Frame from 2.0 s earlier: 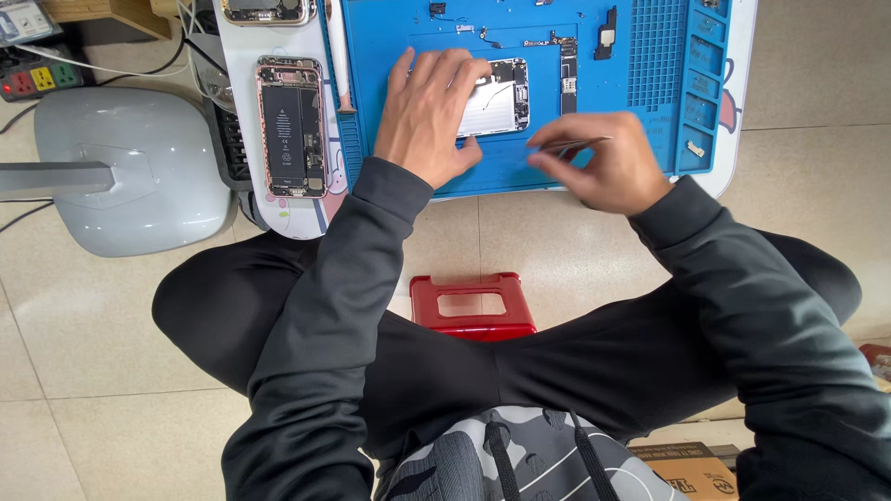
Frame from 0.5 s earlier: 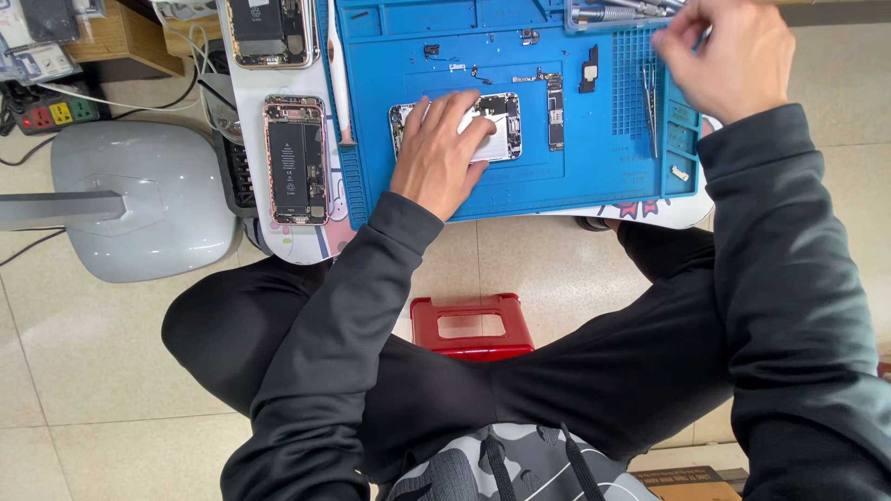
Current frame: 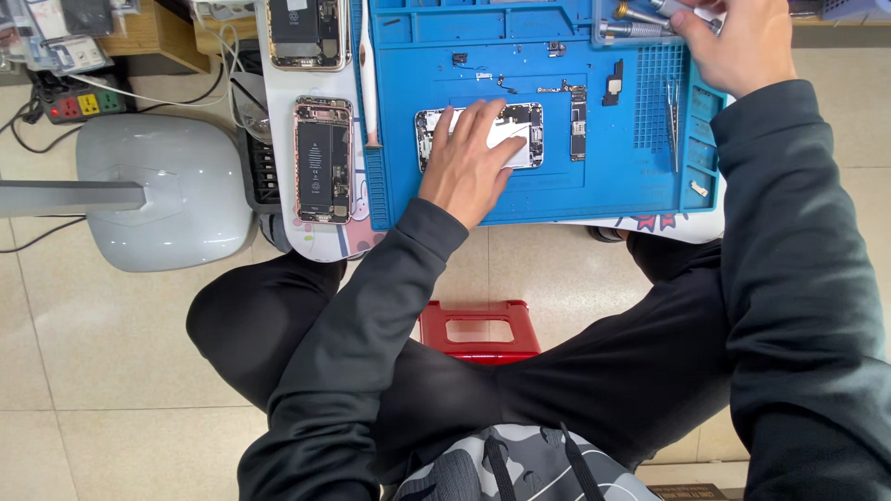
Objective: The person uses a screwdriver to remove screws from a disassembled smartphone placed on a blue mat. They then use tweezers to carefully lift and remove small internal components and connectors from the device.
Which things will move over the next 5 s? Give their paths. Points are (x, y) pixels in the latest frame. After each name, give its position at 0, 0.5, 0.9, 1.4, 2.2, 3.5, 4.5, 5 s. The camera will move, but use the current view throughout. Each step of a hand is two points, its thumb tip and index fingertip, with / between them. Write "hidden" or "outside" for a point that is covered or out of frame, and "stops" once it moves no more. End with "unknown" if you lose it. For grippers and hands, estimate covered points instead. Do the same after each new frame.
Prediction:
silver precision screwdriver: (689, 13) (707, 27) (585, 126) (577, 117) (568, 119) (547, 115) (545, 126) (543, 123)
left hand: (506, 165)/(519, 142) (507, 163)/(526, 135) (506, 164)/(527, 135) (504, 165)/(526, 137) (504, 164)/(525, 138) (507, 166)/(524, 137) (504, 165)/(529, 126) (504, 166)/(527, 130)
right hand: (680, 13)/(704, 3) (652, 51)/(662, 36) (566, 137)/(570, 125) (552, 131)/(554, 118) (546, 132)/(547, 119) (542, 111)/(530, 90) (551, 123)/(548, 112) (547, 113)/(546, 108)

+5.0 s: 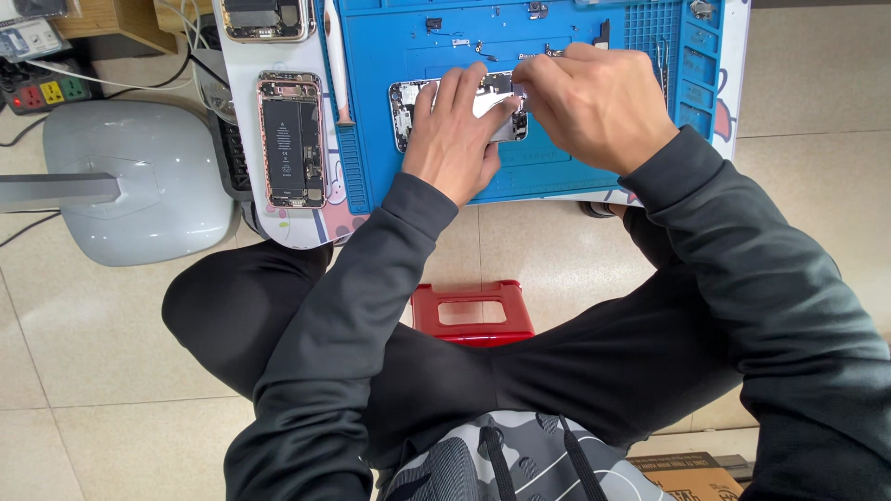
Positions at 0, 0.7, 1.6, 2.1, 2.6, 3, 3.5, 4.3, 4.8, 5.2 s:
metal tweezers: (664, 75) (664, 75) (664, 75) (664, 75) (664, 75) (664, 75) (666, 92) (659, 87) (692, 32) (669, 52)
silver precision screwdriver: (526, 92) (527, 86) (632, 10) hidden hidden hidden outside stops
right hand: (530, 80)/(528, 75) (510, 93)/(523, 69) (591, 31)/(613, 14) unknown

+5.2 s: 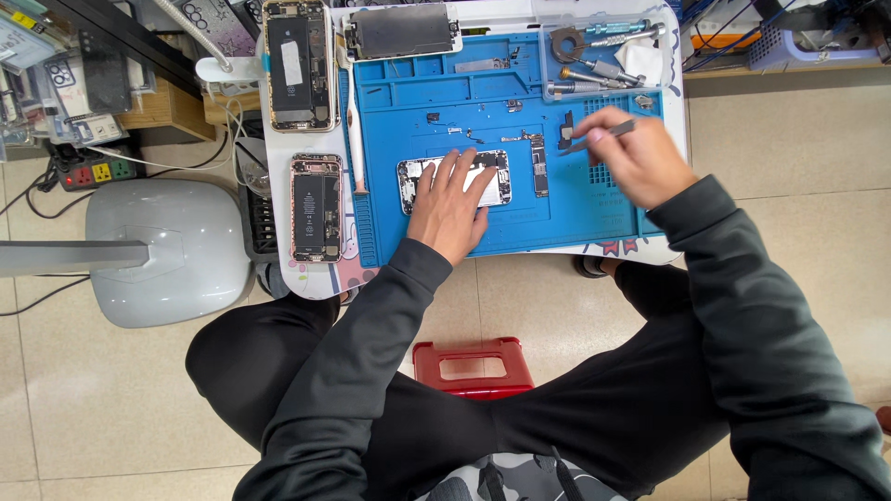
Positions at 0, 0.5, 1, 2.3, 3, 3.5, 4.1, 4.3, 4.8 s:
metal tweezers: (601, 135) (551, 163) (526, 172) (529, 166) (513, 167) (518, 168) (523, 176) stops
left hand: (483, 210)/(492, 172) (481, 210)/(493, 174) (481, 211)/(492, 173) (482, 208)/(497, 170) (483, 191)/(485, 189) (483, 188)/(481, 187) (491, 190)/(496, 184) stops
right hand: (592, 126)/(578, 137) (535, 173)/(533, 170) (519, 182)/(516, 179) (521, 176)/(517, 175) (508, 185)/(506, 181) (522, 177)/(526, 164) (519, 187)/(515, 188) stops

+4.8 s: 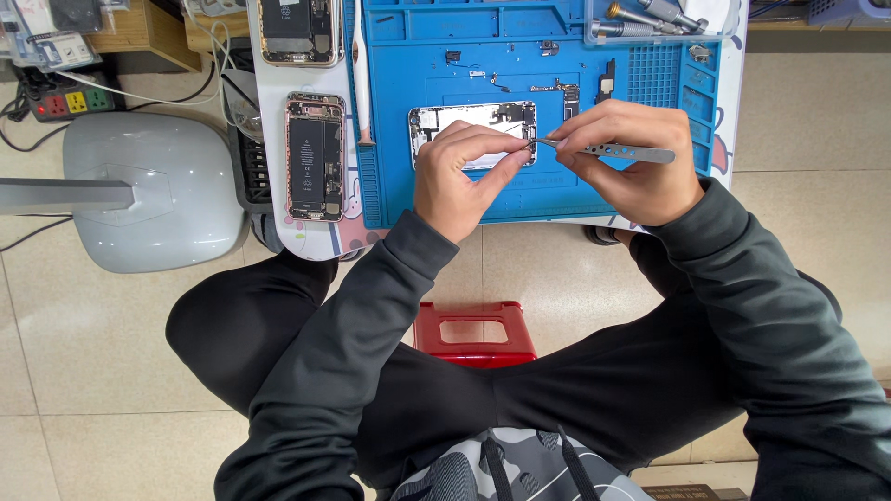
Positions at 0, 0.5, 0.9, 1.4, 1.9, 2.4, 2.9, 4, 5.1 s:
metal tweezers: (610, 149) (608, 151) (598, 158) (579, 169) (556, 186) (553, 186) (585, 151) (577, 121) (588, 131)
left hand: (522, 151)/(526, 144) (523, 151)/(528, 144) (523, 150)/(527, 144) (499, 163)/(502, 141) (490, 173)/(492, 151) (489, 174)/(493, 151) (489, 173)/(493, 150) (489, 175)/(495, 149) (518, 160)/(523, 154)
right hand: (555, 146)/(553, 155) (553, 151)/(552, 155) (549, 153)/(547, 157) (545, 176)/(541, 166) (527, 195)/(524, 190) (526, 194)/(522, 188) (542, 165)/(540, 155) (543, 133)/(544, 132) (544, 148)/(544, 141)

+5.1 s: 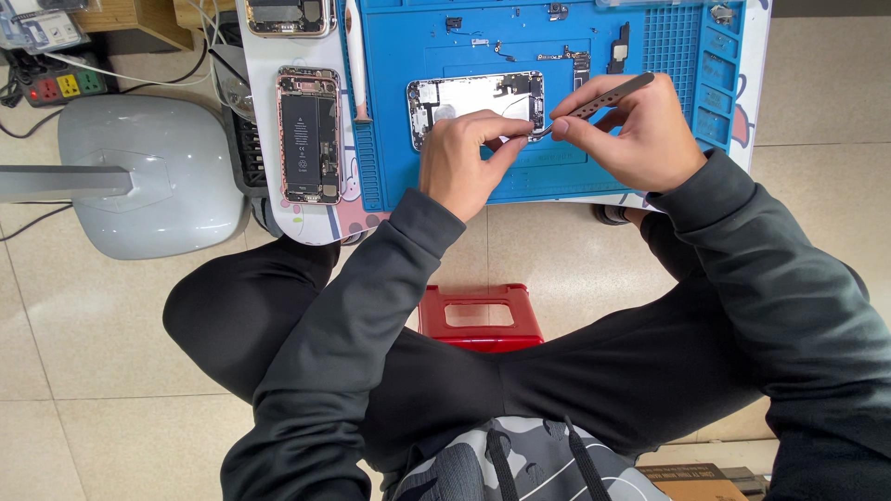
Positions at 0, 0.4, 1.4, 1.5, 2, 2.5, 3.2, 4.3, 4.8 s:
metal tweezers: (601, 102) (601, 99) (579, 124) (579, 124) (579, 124) (580, 126) (571, 135) (568, 138) (676, 70)
small metal bracket: (537, 134) (537, 141) (524, 163) stops
left hand: (525, 136)/(530, 129) (508, 146)/(518, 130) (507, 163)/(508, 162) (507, 162)/(508, 164) (507, 163)/(509, 163) (512, 161)/(512, 162) (512, 160)/(513, 159) (512, 162)/(513, 167) (510, 145)/(515, 124)
right hand: (553, 122)/(553, 114) (554, 126)/(553, 122) (544, 142)/(542, 143) (544, 142)/(544, 146) (546, 145)/(543, 148) (546, 147)/(545, 146) (542, 155)/(538, 148) (542, 156)/(538, 148) (636, 79)/(638, 46)

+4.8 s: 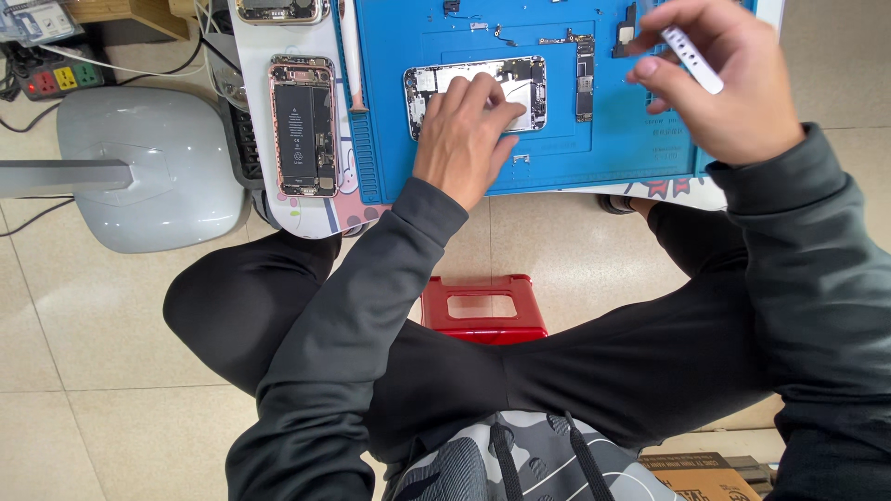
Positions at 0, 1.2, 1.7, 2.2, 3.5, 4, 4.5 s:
metal tweezers: (682, 53) (704, 90) stops
silver precision screwdriver: hidden hidden hidden outside (576, 84) (569, 87) (567, 97)
left hand: (510, 134)/(514, 113) (526, 127)/(518, 77) (529, 128)/(523, 80) (530, 126)/(527, 81) (529, 125)/(528, 86) stops

